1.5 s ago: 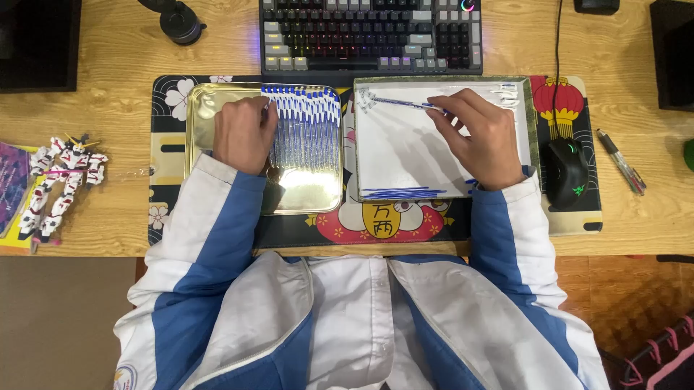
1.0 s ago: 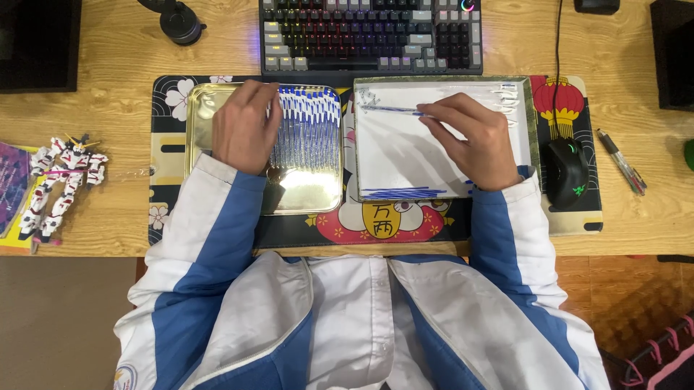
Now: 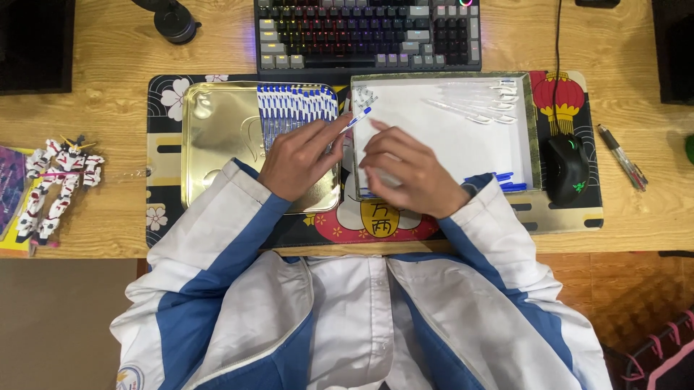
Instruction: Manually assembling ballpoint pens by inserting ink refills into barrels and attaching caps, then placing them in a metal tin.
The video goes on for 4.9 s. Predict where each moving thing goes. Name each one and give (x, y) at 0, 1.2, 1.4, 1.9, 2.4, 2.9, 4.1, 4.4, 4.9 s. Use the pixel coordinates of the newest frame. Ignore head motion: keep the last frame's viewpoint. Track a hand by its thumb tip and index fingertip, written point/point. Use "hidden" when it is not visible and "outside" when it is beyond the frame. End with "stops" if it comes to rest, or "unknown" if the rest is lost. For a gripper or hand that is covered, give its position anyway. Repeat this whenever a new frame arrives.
clear pen with white clip: (343, 131) (353, 129) (363, 141) (358, 145) (345, 138) (349, 136) (347, 141) (349, 140) (364, 152)
blue pen plunger: (361, 115) (374, 118) (383, 135) (382, 144) (459, 132) (500, 167) (493, 175) (499, 177) hidden
left hand: (341, 137)/(352, 118) (339, 147)/(358, 124) (342, 149)/(370, 133) (339, 151)/(370, 140) (331, 146)/(354, 128) (336, 144)/(356, 127) (338, 151)/(358, 133) (338, 151)/(357, 132) (354, 154)/(377, 144)
right hand: (360, 170)/(357, 169) (370, 154)/(370, 169) (396, 120)/(403, 127) (392, 135)/(393, 145) (468, 134)/(466, 129) (495, 169)/(493, 156) (491, 174)/(494, 170) (492, 174)/(510, 177) (412, 159)/(411, 139)

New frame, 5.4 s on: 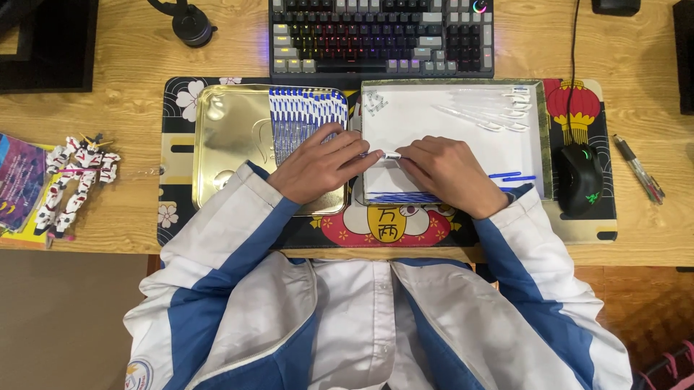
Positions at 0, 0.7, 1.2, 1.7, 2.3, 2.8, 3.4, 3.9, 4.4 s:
clear pen with white clip: (375, 156) (360, 126) (355, 120) (350, 116) (352, 120) (347, 117) (348, 116) (389, 162) (392, 165)
blue ink refill: hidden (428, 117) (436, 108) (420, 146) (410, 192) (410, 192) hidden hidden hidden
left hand: (361, 156)/(376, 156) (348, 138)/(365, 121) (341, 130)/(357, 114) (337, 125)/(353, 105) (341, 127)/(355, 111) (337, 126)/(350, 110) (336, 127)/(352, 108) (373, 167)/(394, 154) (381, 172)/(399, 155)
right hand: (401, 162)/(398, 156) (462, 121)/(447, 110) (470, 118)/(457, 109) (448, 151)/(442, 145) (404, 206)/(388, 195) (407, 205)/(391, 191) (408, 189)/(393, 178) (403, 167)/(398, 152) (411, 166)/(403, 156)

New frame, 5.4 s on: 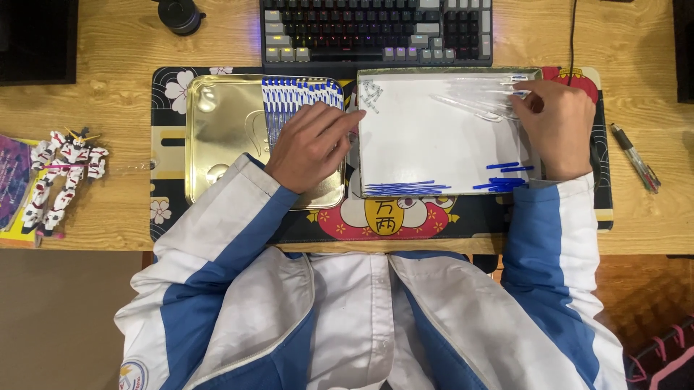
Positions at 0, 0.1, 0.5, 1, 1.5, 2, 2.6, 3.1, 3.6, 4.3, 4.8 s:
clear pen with white clip: hidden hidden hidden (269, 116) (266, 113) (253, 109) (353, 124) (374, 135) (369, 129) (370, 133) (383, 149)
blue pen plunger: hidden hidden hidden hidden hidden hidden (374, 109) (396, 121) (389, 110) (390, 114) (412, 138)
left hand: (345, 130)/(361, 114) (341, 125)/(356, 112) (296, 92)/(297, 69) (268, 95)/(265, 88) (266, 101)/(260, 99) (252, 100)/(247, 91) (354, 129)/(365, 109) (366, 151)/(389, 121) (363, 144)/(381, 114) (366, 146)/(383, 117) (374, 161)/(400, 139)
right hand: (515, 97)/(517, 85) (511, 99)/(515, 91) (508, 97)/(507, 91) (426, 121)/(417, 116) (402, 142)/(393, 140) (396, 150)/(392, 151) (373, 187)/(370, 187) (376, 184)/(374, 180) (375, 178)/(379, 178) (368, 181)/(378, 182) (417, 126)/(421, 156)

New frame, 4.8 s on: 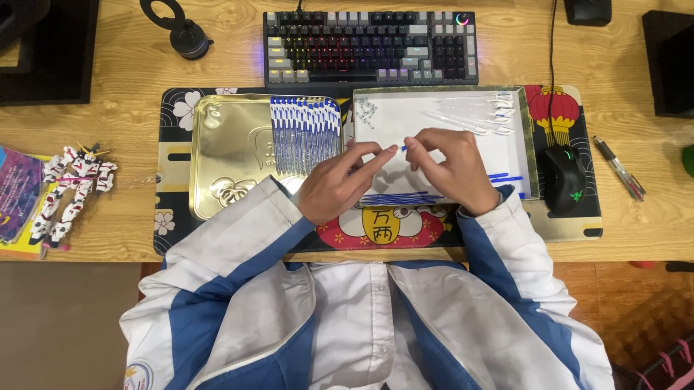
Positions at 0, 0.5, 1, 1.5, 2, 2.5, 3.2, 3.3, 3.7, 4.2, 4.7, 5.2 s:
clear pen with white clip: (376, 159) (368, 163) (359, 154) (357, 151) (365, 159) (365, 170) (351, 143) (350, 135) (341, 128) (338, 120) stops
blue pen plunger: (402, 148) (412, 154) (491, 153) (492, 179) hidden hidden hidden hidden hidden hidden hidden hidden
left hand: (368, 171)/(392, 149) (361, 171)/(390, 149) (352, 162)/(377, 140) (355, 160)/(375, 137) (364, 165)/(390, 156) (367, 173)/(380, 173) (352, 152)/(373, 139) (348, 146)/(369, 132) (343, 137)/(363, 119) (340, 130)/(360, 114) (343, 123)/(359, 113) (341, 122)/(357, 111)
right hand: (407, 138)/(412, 165) (418, 146)/(417, 170) (495, 160)/(488, 153) (486, 170)/(483, 172) (434, 167)/(426, 144) (396, 178)/(392, 164) (415, 153)/(408, 146) (419, 150)/(412, 141) (421, 150)/(414, 140) (423, 149)/(416, 138) (420, 152)/(414, 142) (417, 159)/(411, 150)

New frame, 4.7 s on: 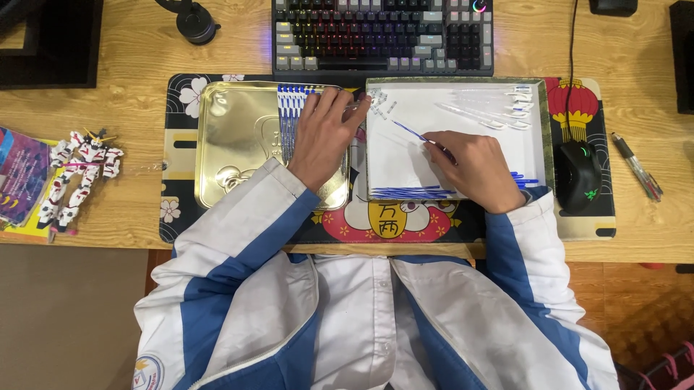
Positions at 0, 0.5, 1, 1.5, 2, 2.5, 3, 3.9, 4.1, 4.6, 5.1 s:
clear pen with white clip: (346, 108) (344, 107) (347, 113) (377, 135) (404, 148) (493, 96) (490, 97) hidden hidden hidden hidden
blue ink refill: (421, 138) (417, 143) (407, 183) hidden hidden hidden hidden hidden hidden hidden hidden
left hand: (353, 114)/(369, 103) (350, 112)/(367, 102) (353, 118)/(372, 103) (384, 141)/(395, 129) (399, 164)/(411, 142) (377, 142)/(394, 127) (372, 142)/(390, 129) (280, 109)/(277, 105) (278, 110)/(278, 108) (279, 111)/(277, 106) (282, 112)/(273, 119)
right hand: (431, 146)/(425, 134) (427, 152)/(422, 143) (409, 188)/(401, 182) (418, 154)/(414, 138) (424, 153)/(419, 145) (523, 97)/(523, 93) (519, 107)/(519, 96) (522, 104)/(519, 96) stops

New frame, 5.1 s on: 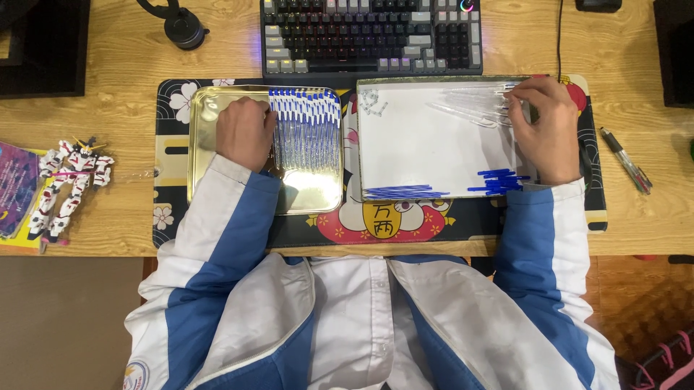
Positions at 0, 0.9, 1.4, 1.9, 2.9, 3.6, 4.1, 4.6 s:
clear pen with white clip: (271, 125) (262, 118) (260, 115) (278, 100) (363, 132) stops
left hand: (272, 115)/(264, 122) (262, 114)/(255, 120) (263, 115)/(251, 109) (285, 95)/(276, 89) (350, 147)/(372, 118) (353, 150)/(375, 119) stops
right hand: (512, 97)/(508, 94) (512, 99)/(507, 95) (503, 100)/(498, 95) (454, 117)/(446, 116) (358, 183)/(353, 180) (361, 178)/(355, 173) stops

